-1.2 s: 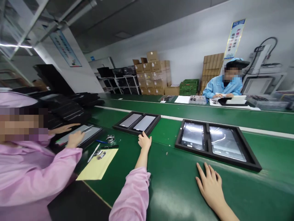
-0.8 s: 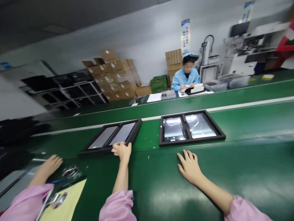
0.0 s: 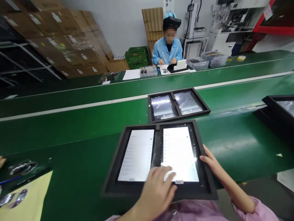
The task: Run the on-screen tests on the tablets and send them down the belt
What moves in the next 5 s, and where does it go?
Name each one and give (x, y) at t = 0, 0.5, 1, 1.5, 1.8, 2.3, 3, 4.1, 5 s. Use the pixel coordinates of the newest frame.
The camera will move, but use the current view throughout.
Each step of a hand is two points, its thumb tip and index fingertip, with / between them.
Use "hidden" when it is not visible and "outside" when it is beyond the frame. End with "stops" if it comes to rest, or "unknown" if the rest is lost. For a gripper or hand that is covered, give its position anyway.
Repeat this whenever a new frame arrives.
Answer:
black foam tray with two tablets: (158, 157) (162, 161) stops
left hand: (168, 183)/(173, 174) (141, 166)/(133, 155) (147, 175)/(152, 172) (148, 173)/(152, 169) (148, 173)/(152, 171) (146, 172)/(150, 172) (141, 170)/(138, 157) (155, 142)/(159, 140) (149, 135)/(150, 137)
right hand: (199, 154)/(193, 143) (176, 171)/(170, 156) (188, 158)/(188, 162) (184, 161)/(180, 162) (183, 160)/(179, 161) (185, 156)/(187, 162) (185, 155)/(183, 157) (182, 132)/(180, 133) (188, 127)/(185, 132)

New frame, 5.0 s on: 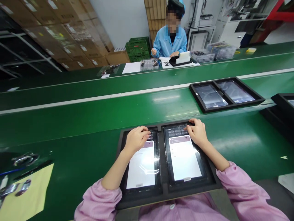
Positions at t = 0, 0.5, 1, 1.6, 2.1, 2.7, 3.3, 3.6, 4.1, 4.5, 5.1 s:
left hand: (148, 133)/(150, 134) (148, 132)/(148, 134) (147, 131)/(145, 135) (146, 133)/(144, 134) (150, 142)/(147, 134) (146, 130)/(148, 133) (152, 153)/(155, 131) (152, 156)/(155, 130) (156, 149)/(155, 135) (158, 153)/(157, 144) (154, 142)/(157, 143)
right hand: (188, 125)/(185, 130) (188, 123)/(189, 126) (178, 124)/(188, 127) (179, 130)/(187, 127) (181, 136)/(186, 126) (187, 126)/(186, 126) (190, 144)/(187, 150) (192, 146)/(187, 152) (198, 133)/(192, 137) (199, 139)/(194, 138) (199, 139)/(194, 139)

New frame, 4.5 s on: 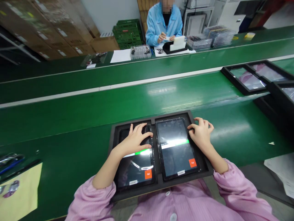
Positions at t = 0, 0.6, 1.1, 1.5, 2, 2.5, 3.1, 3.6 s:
left hand: (152, 146)/(151, 137) (147, 136)/(151, 136) (148, 136)/(151, 136) (148, 136)/(151, 135) (146, 134)/(151, 127) (126, 153)/(123, 131) (121, 178)/(111, 149) (121, 167)/(107, 148)
right hand: (193, 130)/(188, 130) (193, 130)/(189, 130) (193, 131)/(187, 128) (192, 127)/(187, 121) (173, 122)/(173, 119) (175, 122)/(174, 120) (171, 187)/(160, 173) (170, 188)/(162, 171)

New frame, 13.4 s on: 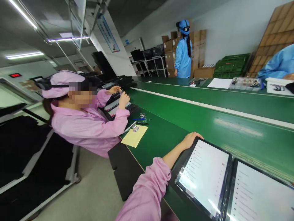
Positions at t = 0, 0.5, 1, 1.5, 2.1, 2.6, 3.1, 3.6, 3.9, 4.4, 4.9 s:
flat black foam pad with two tablets: (228, 187) (227, 186) (225, 182) (224, 184) (225, 193) stops
left hand: (196, 130)/(203, 140) (195, 130)/(201, 141) (192, 129)/(199, 140) (193, 129)/(198, 139) (190, 142)/(200, 138) (193, 146)/(200, 139) (194, 161)/(200, 136) (188, 168)/(200, 137) (189, 166)/(198, 135) (194, 158)/(198, 134) (192, 159)/(197, 134)

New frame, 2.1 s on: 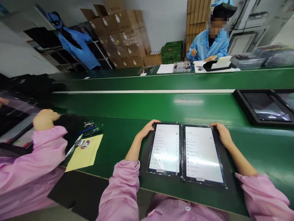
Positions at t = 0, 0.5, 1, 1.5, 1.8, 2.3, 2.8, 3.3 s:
left hand: (152, 129)/(159, 122) (155, 132)/(159, 123) (158, 143)/(159, 120) (155, 152)/(158, 122) (155, 149)/(156, 120) (158, 141)/(156, 119) (157, 143)/(156, 120) (170, 123)/(170, 122)
right hand: (217, 124)/(209, 127) (218, 134)/(210, 132) (198, 155)/(196, 151) (200, 155)/(193, 156) (205, 155)/(197, 155) (204, 150)/(199, 152) (200, 150)/(194, 150) (215, 131)/(205, 124)

